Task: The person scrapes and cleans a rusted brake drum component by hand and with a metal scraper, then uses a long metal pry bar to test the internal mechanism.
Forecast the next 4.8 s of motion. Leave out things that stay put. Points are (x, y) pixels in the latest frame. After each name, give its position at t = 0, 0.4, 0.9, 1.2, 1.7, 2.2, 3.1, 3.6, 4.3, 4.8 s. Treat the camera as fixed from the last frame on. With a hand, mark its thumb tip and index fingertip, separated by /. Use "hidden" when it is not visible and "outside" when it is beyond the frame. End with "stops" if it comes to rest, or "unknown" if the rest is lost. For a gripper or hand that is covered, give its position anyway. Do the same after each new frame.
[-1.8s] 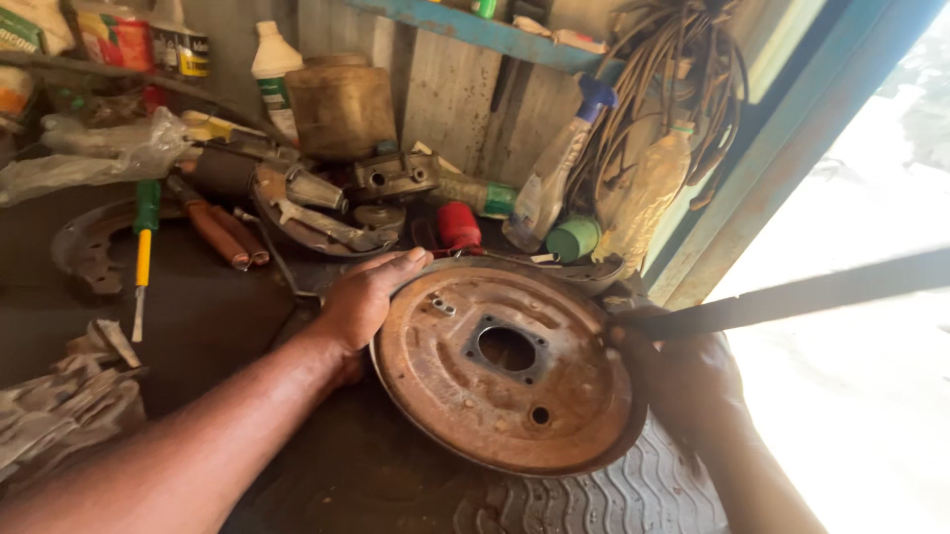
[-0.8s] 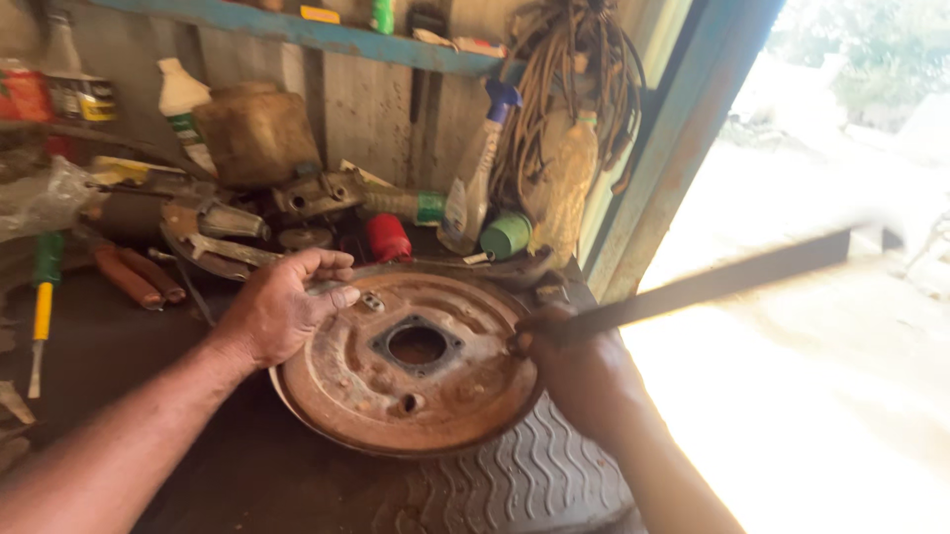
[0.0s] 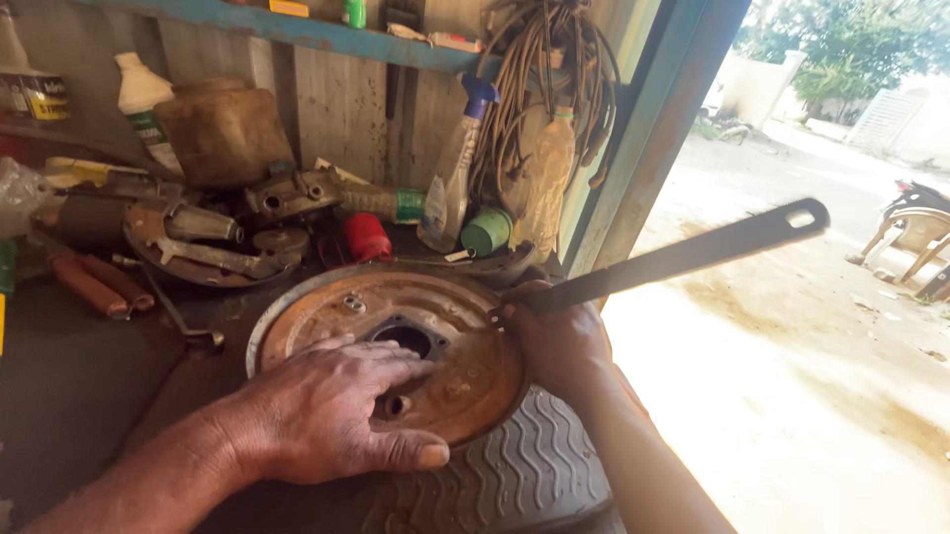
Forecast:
rusty round brake backing plate: (390, 353) (388, 354) (379, 352) (387, 346) (381, 337) (372, 341) stops
long flat metal scraper bar: (662, 264) (660, 244) (665, 249) (681, 262) (707, 255) (650, 249) (650, 254) (656, 257) (657, 260) (674, 283)
left hand: (432, 460)/(416, 357) (450, 466)/(429, 356) (445, 476)/(425, 359) (399, 471)/(415, 361) (447, 449)/(419, 344) (435, 451)/(413, 356) (435, 453)/(410, 359) (439, 456)/(411, 358) (438, 459)/(413, 362) (431, 458)/(414, 355)
right hand: (509, 308)/(507, 299) (505, 307)/(501, 287) (521, 314)/(522, 303) (530, 317)/(522, 317) (538, 293)/(533, 294) (500, 310)/(499, 312) (484, 318)/(480, 313) (501, 323)/(500, 318) (478, 329)/(476, 322) (480, 324)/(483, 308)

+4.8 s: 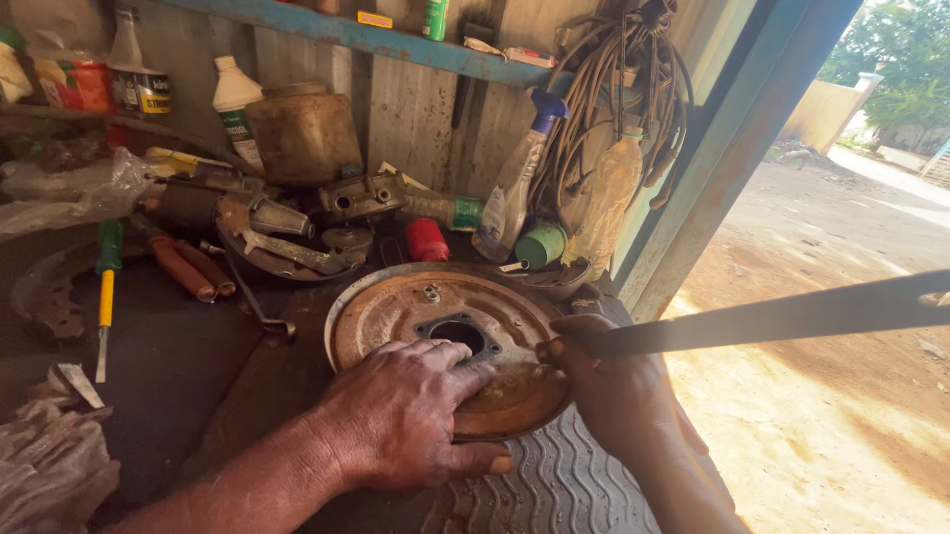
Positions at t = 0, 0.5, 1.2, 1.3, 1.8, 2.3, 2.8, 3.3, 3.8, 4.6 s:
long flat metal scraper bar: (772, 322) (761, 369) (756, 392) (749, 391) (706, 413) (712, 407) (701, 419) (735, 383) (734, 338) (733, 394)
left hand: (502, 471)/(486, 365) (502, 468)/(493, 363) (498, 472)/(483, 364) (497, 471)/(482, 362) (499, 469)/(472, 371) (498, 467)/(480, 376) (480, 466)/(477, 399) (475, 461)/(477, 403) (479, 467)/(477, 404) (483, 462)/(472, 405)
right hand: (554, 341)/(556, 326) (543, 348)/(537, 337) (551, 342)/(545, 338) (557, 343)/(548, 338) (529, 362)/(519, 335) (552, 349)/(541, 334) (565, 338)/(561, 319) (563, 341)/(559, 331) (561, 324)/(550, 324) (566, 339)/(559, 330)

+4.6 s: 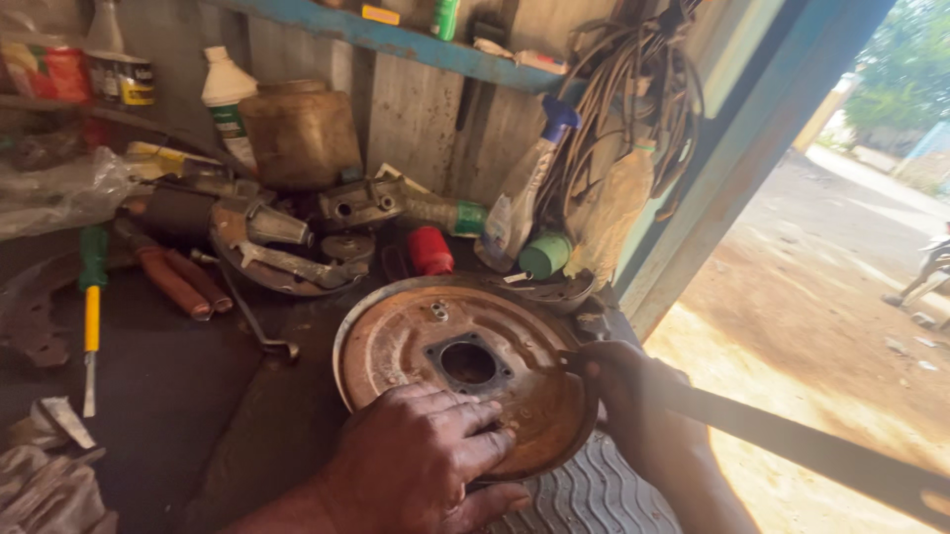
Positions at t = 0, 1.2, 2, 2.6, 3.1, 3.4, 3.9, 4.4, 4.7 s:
long flat metal scraper bar: (772, 433) (791, 446) (640, 414) (642, 411) (797, 456) (649, 406) (641, 396) (621, 387) (620, 394)
left hand: (518, 508)/(500, 440) (520, 508)/(502, 440) (519, 509)/(494, 455) (519, 508)/(501, 452) (521, 504)/(503, 444) (524, 505)/(508, 447) (520, 511)/(502, 452) (515, 512)/(493, 458) (519, 513)/(503, 450)
right hand: (594, 367)/(584, 355) (624, 417)/(619, 400) (616, 425)/(620, 419) (619, 419)/(599, 405) (603, 414)/(609, 401) (616, 408)/(611, 391) (621, 391)/(613, 398) (596, 387)/(594, 377) (593, 405)/(598, 377)

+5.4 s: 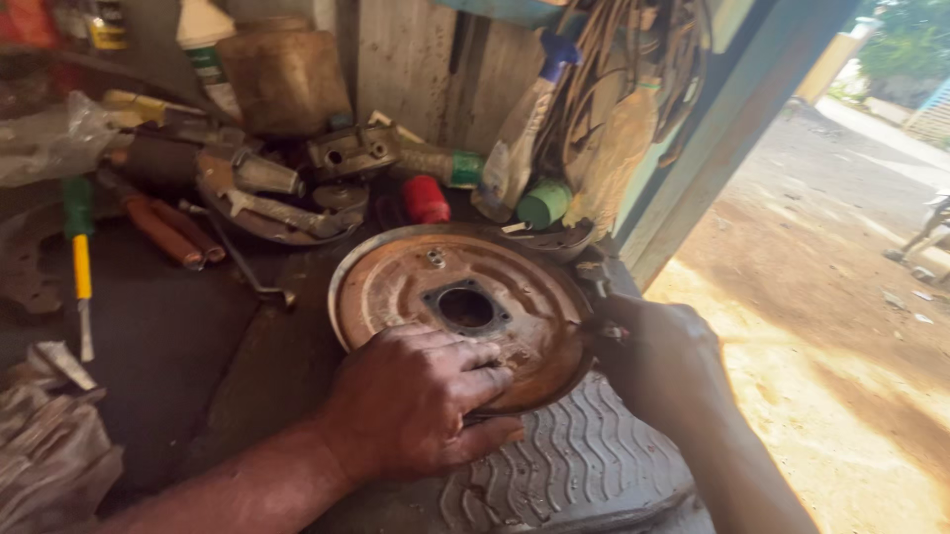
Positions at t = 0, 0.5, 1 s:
right hand: (583, 343)/(593, 330) (588, 334)/(591, 320) (591, 319)/(585, 311)

